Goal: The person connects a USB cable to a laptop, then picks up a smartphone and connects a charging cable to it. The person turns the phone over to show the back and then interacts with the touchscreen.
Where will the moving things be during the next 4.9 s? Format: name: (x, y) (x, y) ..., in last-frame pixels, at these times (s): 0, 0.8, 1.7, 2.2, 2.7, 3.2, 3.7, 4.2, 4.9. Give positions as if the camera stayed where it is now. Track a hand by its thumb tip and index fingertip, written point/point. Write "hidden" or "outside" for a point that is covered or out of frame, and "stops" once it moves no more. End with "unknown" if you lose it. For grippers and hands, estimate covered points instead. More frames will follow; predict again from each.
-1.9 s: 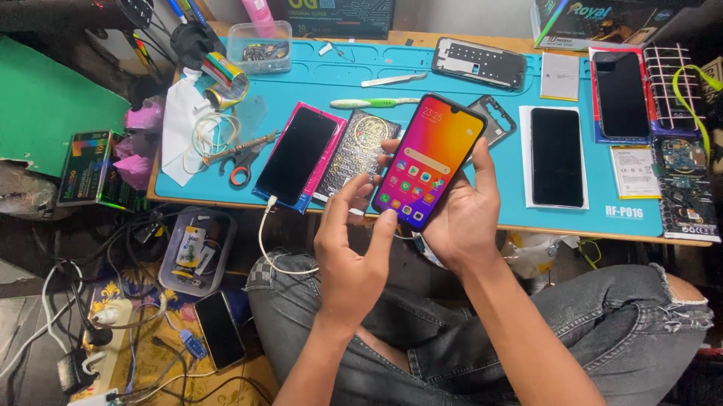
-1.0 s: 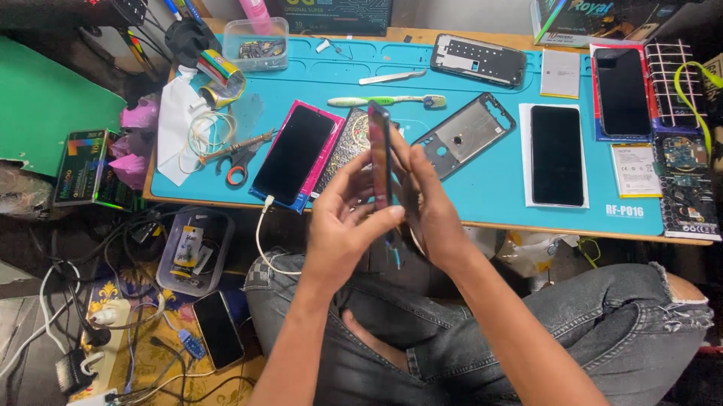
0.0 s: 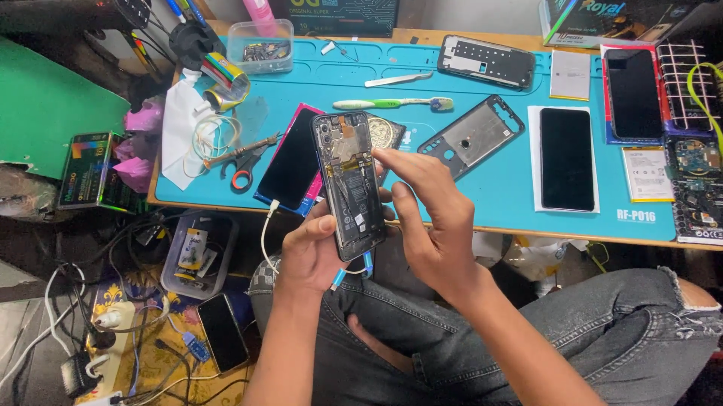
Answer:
smartphone with colorful screen and exposed back: (349, 185) (398, 174) (559, 175) (566, 183) (574, 185) stops
thin blue cable: (339, 277) hidden (497, 231) (509, 239) stops
left hand: (335, 224)/(368, 171) (419, 213)/(370, 154) (497, 232)/(498, 228) (508, 239)/(504, 240) (513, 242)/(512, 244) (514, 245)/(512, 245) (506, 244)/(508, 240) (514, 248)/(512, 248) (513, 248)/(511, 247)
right hand: (402, 185)/(379, 152) (439, 149)/(399, 138) (619, 155)/(543, 137) (629, 165)/(552, 145) (638, 168)/(563, 143) (633, 167)/(556, 147) (634, 167)/(559, 146) (638, 168)/(561, 145) (640, 168)/(563, 145)

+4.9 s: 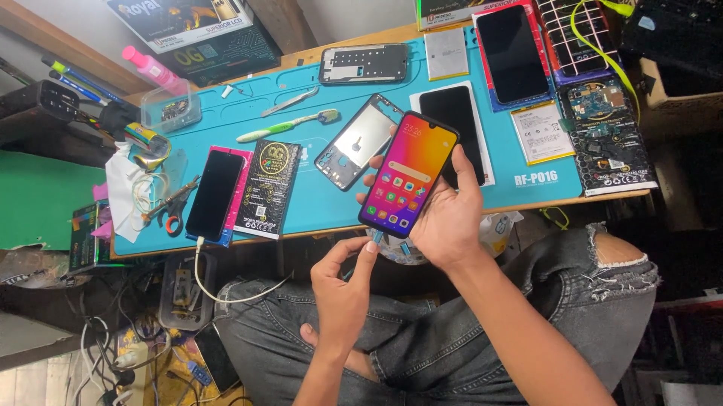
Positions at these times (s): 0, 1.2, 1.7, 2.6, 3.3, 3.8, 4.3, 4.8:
left hand: (372, 244)/(379, 242) (375, 244)/(382, 248) (375, 243)/(382, 247) (372, 242)/(381, 242) (351, 237)/(366, 230) (364, 242)/(373, 238) stops

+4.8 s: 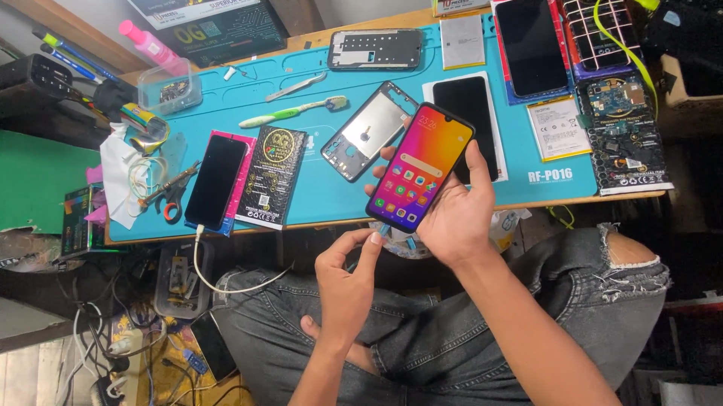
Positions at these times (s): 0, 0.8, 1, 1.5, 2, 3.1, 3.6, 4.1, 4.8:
smartphone with colorful screen and exposed back: (420, 168) (421, 167) (417, 171) (436, 160) (426, 166) stops
left hand: (376, 234)/(386, 235) (382, 237)/(388, 235) (384, 235)/(391, 242) (385, 235)/(395, 237) (384, 234)/(394, 239) (340, 229)/(342, 208) (341, 237)/(342, 208) stops
right hand: (470, 141)/(406, 130) (471, 142)/(407, 131) (465, 140)/(402, 132) (492, 134)/(429, 119) (478, 141)/(413, 129) (471, 138)/(408, 126) stops

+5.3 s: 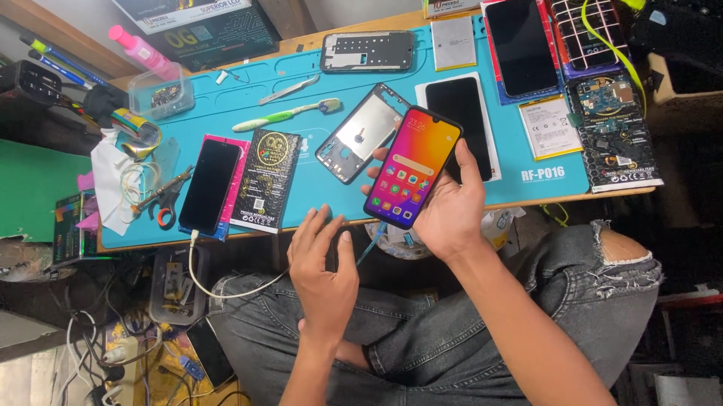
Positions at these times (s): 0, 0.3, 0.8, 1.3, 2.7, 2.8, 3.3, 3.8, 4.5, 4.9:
left hand: (346, 235)/(344, 216) (368, 235)/(370, 228) (369, 234)/(376, 237) (361, 233)/(371, 228) (370, 235)/(379, 238) (369, 236)/(378, 238) (360, 233)/(372, 226) (304, 286)/(327, 318) (363, 321)/(433, 330) unknown

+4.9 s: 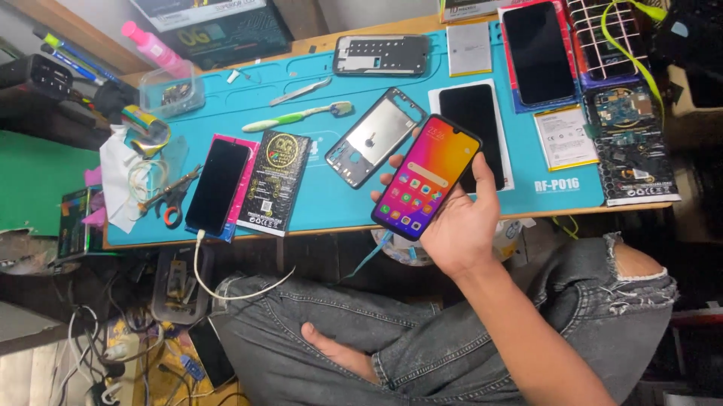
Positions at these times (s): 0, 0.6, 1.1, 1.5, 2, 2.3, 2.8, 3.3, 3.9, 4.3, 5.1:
smartphone with colorful screen and exposed back: (426, 177) (428, 178) (431, 175) (435, 175) stops
thin blue cable: (380, 246) (387, 241) (391, 233) stops

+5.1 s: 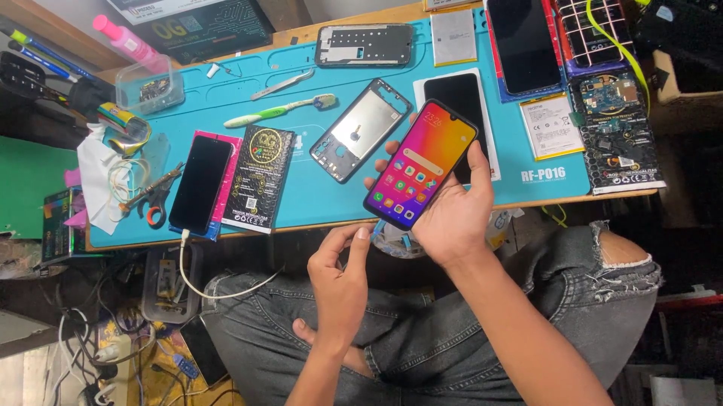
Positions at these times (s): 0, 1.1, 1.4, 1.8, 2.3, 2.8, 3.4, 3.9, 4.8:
smartphone with colorful screen and exposed back: (420, 165) (420, 165) (418, 165) (417, 166) (418, 166) (418, 166) (408, 168) stops
left hand: (363, 229)/(377, 225) (361, 228)/(374, 224) (341, 232)/(353, 203) (345, 241)/(355, 198) (361, 246)/(357, 198) (363, 245)/(357, 198) (354, 243)/(350, 202) (353, 238)/(350, 205) (398, 242)/(371, 195)
right hand: (472, 142)/(413, 128) (471, 142)/(413, 128) (470, 143)/(410, 131) (469, 143)/(410, 132) (468, 142)/(410, 130) (469, 143)/(409, 130) (455, 142)/(393, 132) (456, 142)/(395, 132) (448, 140)/(386, 135)

